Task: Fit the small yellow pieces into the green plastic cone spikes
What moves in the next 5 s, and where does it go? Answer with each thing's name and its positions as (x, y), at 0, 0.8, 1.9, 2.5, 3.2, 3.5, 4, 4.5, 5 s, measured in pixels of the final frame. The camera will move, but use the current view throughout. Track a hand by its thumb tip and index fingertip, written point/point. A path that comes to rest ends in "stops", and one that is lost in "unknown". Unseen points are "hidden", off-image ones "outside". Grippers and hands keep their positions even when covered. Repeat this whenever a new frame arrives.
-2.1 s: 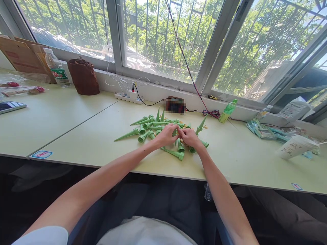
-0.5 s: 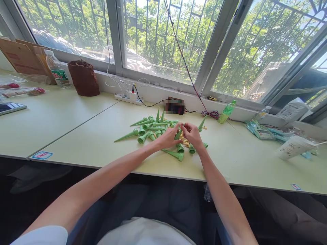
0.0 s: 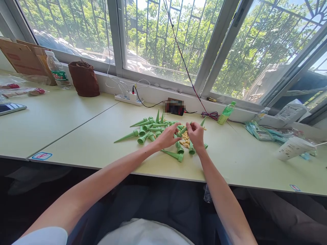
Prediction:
green plastic cone spike: (179, 148) (179, 148) (179, 148) (179, 148) (179, 148) (180, 147) (179, 147) (180, 143) (182, 136)
left hand: (181, 139)/(182, 125) (184, 137)/(182, 131) (174, 132)/(174, 134) (174, 126)/(173, 123) (181, 135)/(182, 137) (180, 137)/(182, 139) (180, 138)/(183, 140) (179, 135)/(181, 136) (184, 138)/(183, 131)
right hand: (187, 122)/(189, 129) (185, 123)/(187, 129) (182, 127)/(182, 130) (179, 134)/(179, 134) (178, 140)/(177, 138) (178, 140)/(176, 138) (179, 139)/(178, 138) (181, 134)/(181, 131) (185, 126)/(187, 124)

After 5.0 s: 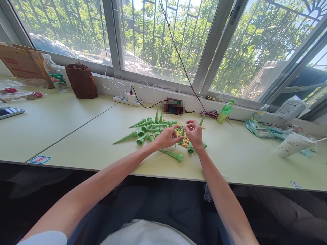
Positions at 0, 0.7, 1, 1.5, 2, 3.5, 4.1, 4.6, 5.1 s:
green plastic cone spike: (181, 136) (179, 128) (178, 127) (179, 127) (179, 128) (179, 130) stops
left hand: (183, 138)/(182, 131) (180, 134)/(178, 134) (179, 131)/(177, 133) (180, 132)/(177, 132) (180, 134)/(177, 134) (180, 135)/(178, 136) stops
right hand: (184, 126)/(186, 124) (183, 125)/(183, 127) (178, 139)/(176, 137) (180, 142)/(175, 139) (179, 140)/(180, 140) (181, 127)/(181, 126) (180, 128)/(180, 127) stops

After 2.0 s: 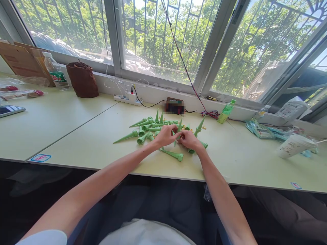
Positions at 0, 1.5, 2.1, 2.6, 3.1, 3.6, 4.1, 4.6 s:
right hand: (179, 139)/(180, 139) (181, 126)/(182, 126) (181, 128)/(181, 127) (181, 129)/(180, 127) stops

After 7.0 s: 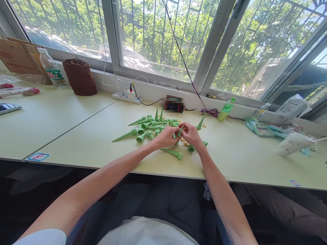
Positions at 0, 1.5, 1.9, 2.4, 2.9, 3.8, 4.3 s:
green plastic cone spike: (180, 132) (179, 130) (178, 130) (178, 130) (177, 129) (175, 127) (175, 127)
left hand: (179, 137)/(177, 138) (180, 135)/(178, 136) (180, 134)/(177, 136) (180, 134)/(177, 136) (180, 133)/(178, 135) (180, 129)/(177, 131) (180, 129)/(178, 131)
right hand: (182, 131)/(179, 129) (180, 125)/(181, 125) (181, 125)/(181, 125) (180, 125)/(180, 126) stops

